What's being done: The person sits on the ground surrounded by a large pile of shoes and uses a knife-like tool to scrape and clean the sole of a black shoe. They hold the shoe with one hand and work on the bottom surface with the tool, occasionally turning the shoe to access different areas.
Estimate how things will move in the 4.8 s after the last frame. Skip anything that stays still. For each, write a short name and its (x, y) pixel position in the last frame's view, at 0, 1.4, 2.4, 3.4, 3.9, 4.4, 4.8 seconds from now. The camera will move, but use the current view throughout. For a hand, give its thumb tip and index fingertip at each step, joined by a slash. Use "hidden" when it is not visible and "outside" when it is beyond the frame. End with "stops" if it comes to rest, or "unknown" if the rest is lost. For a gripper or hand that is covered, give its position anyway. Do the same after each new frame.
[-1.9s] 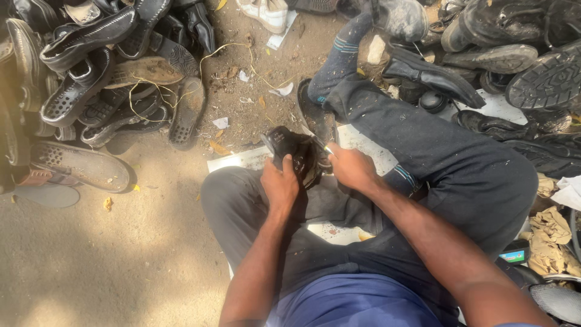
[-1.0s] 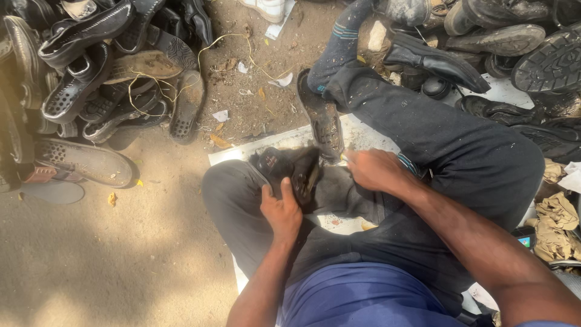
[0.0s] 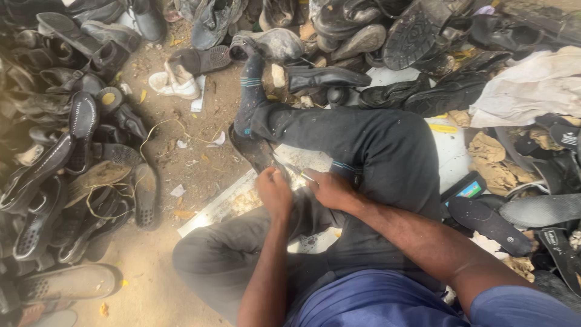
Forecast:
knife with a pale handle: (304, 175) (292, 179) (289, 187) (247, 166) (256, 168) (255, 169) (252, 176)
dark brown shoe sole: (257, 153) hidden (5, 264) stops
black leather shoe: (329, 77) (332, 67) (228, 170) (238, 166) stops
left hand: (277, 172)/(271, 169) (312, 70)/(307, 57) (229, 181)/(221, 176) (242, 170)/(241, 172) (242, 167)/(242, 165) stops
right hand: (307, 182)/(303, 169) (295, 185)/(291, 175) (294, 193)/(290, 180) (256, 176)/(252, 161) (264, 179)/(261, 166) (259, 172)/(257, 175) (252, 177)/(255, 185)

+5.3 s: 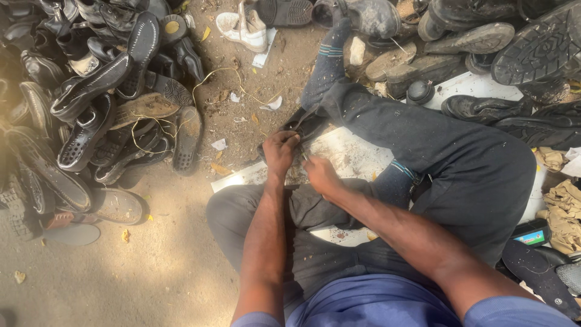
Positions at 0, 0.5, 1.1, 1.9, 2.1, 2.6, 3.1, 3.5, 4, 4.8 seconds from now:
knife with a pale handle: (305, 158) (305, 172) (302, 179) (345, 168) (339, 160) (335, 171) (339, 183) (334, 162) (336, 182) (321, 178)
black leather shoe: (294, 132) (299, 131) (299, 130) (316, 130) (317, 133) (319, 135) (324, 134) (320, 133) stops
left hand: (296, 137)/(294, 133) (290, 133)/(290, 131) (284, 130)/(285, 128) (322, 143)/(317, 140) (322, 142)/(319, 141) (326, 141)/(321, 141) (323, 135)/(323, 136) (321, 136)/(319, 136) (309, 133)/(311, 132) (310, 131)/(312, 132)
right hand: (302, 159)/(300, 165) (305, 180)/(301, 183) (307, 190)/(305, 193) (347, 177)/(343, 170) (341, 165)/(338, 167) (335, 177)/(336, 173) (338, 197)/(340, 189) (332, 172)/(336, 172) (332, 189)/(331, 193) (319, 184)/(312, 181)

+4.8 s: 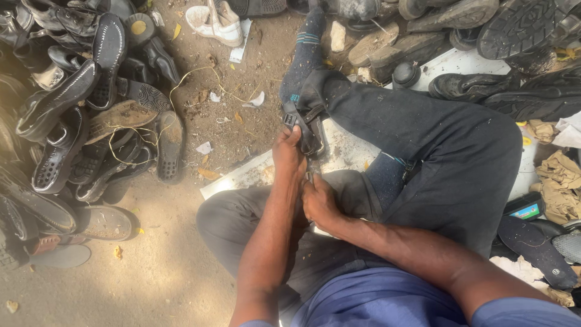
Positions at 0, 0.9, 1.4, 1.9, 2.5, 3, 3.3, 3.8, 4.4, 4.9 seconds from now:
knife with a pale handle: (310, 174) (340, 150) (323, 150) (311, 152) (310, 148) (304, 137) (310, 146) (302, 147) (313, 177) (325, 150)
black leather shoe: (303, 130) (280, 159) (275, 153) (279, 150) (274, 150) (276, 149) (275, 144) (275, 137) (282, 143) (302, 142)
left hand: (295, 127)/(297, 127) (312, 142)/(313, 139) (300, 135)/(303, 133) (296, 132)/(295, 136) (281, 120)/(280, 125) (294, 136)/(289, 135) (290, 134)/(289, 131) (287, 131)/(288, 130) (289, 170)/(282, 157) (313, 145)/(312, 145)
right hand: (309, 181)/(302, 178) (345, 160)/(349, 165) (327, 161)/(330, 158) (313, 161)/(315, 159) (311, 156)/(313, 156) (310, 146)/(313, 151) (313, 154)/(316, 154) (302, 153)/(302, 150) (315, 183)/(316, 181) (328, 157)/(329, 157)

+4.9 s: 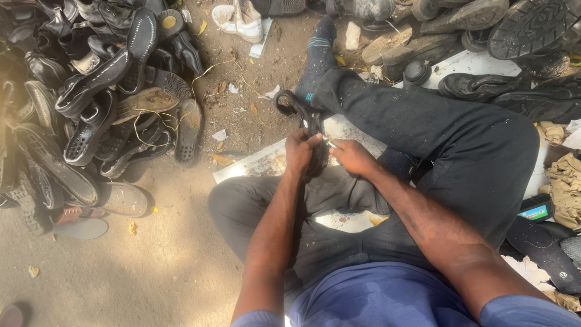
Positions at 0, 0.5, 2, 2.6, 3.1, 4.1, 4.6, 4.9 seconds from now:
knife with a pale handle: (330, 143) (333, 167) (318, 140) (303, 148) (342, 158) (328, 160) (339, 154) (335, 140)
black leather shoe: (309, 134) (309, 133) (283, 130) (277, 130) (242, 148) (237, 133) hidden hidden
left hand: (319, 138)/(318, 137) (318, 136)/(318, 132) (294, 143)/(285, 136) (291, 142)/(280, 137) (269, 145)/(255, 138) (261, 139)/(244, 129) (325, 135)/(308, 126) (307, 148)/(305, 156)
right hand: (332, 149)/(333, 150) (331, 174)/(335, 179) (322, 148)/(322, 135) (309, 154)/(308, 151) (350, 165)/(347, 155) (335, 168)/(334, 160) (343, 161)/(342, 155) (342, 152)/(340, 141)

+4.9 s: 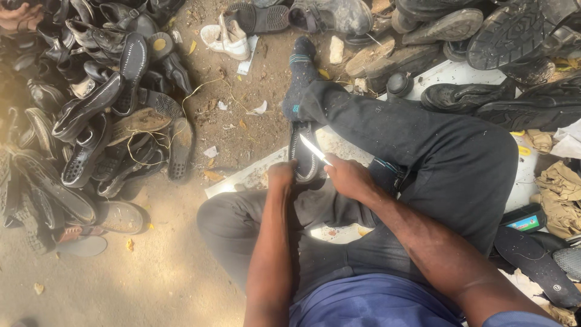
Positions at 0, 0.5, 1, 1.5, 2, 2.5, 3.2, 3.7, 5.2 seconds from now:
knife with a pale handle: (320, 154) (316, 147) (311, 160) (306, 171) (310, 175) (313, 175) (320, 165) (288, 146) (296, 161)
black sole with white stitching: (304, 150) (87, 160) (71, 227) (58, 280) stops
dusty black shoe: (402, 61) (402, 61) (398, 56) (275, 100) (244, 148) (244, 140) (275, 141) (275, 139) (281, 136)
left hand: (295, 160)/(294, 168) (113, 176)/(128, 164) (384, 72)/(372, 66) (247, 115)/(256, 116) (247, 162)/(239, 157) (239, 147)/(238, 144) (273, 147)/(273, 138) (276, 149)/(275, 146) (272, 144)/(265, 140)
right hand: (327, 167)/(325, 154) (326, 164)/(324, 147) (315, 183)/(319, 181) (310, 178)/(311, 173) (315, 183)/(314, 175) (316, 184)/(315, 172) (324, 174)/(321, 157) (296, 157)/(297, 149) (303, 171)/(305, 176)

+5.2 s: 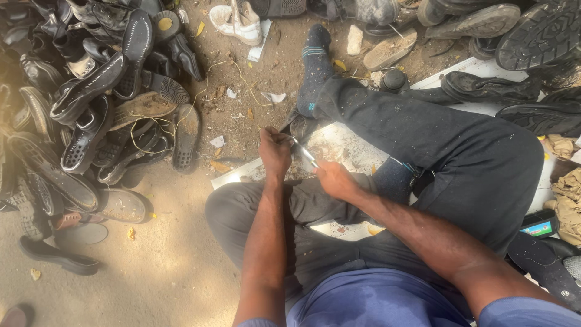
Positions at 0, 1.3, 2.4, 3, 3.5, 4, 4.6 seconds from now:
knife with a pale handle: (310, 157) (330, 177) (351, 168) (335, 177) (332, 144) (327, 156) (319, 141)
dusty black shoe: (296, 130) (320, 137) (312, 144) (301, 136) (299, 138) (301, 130) (299, 130)
left hand: (287, 138)/(280, 133) (324, 144)/(308, 138) (329, 151)/(330, 149) (310, 126)/(313, 130) (306, 123)/(304, 132) (303, 124)/(309, 131) (299, 122)/(305, 124)
right hand: (316, 168)/(318, 173) (328, 186)/(333, 183) (351, 173)/(355, 179) (340, 179)/(341, 178) (334, 151)/(338, 148) (328, 162)/(331, 151) (319, 149)/(321, 143)

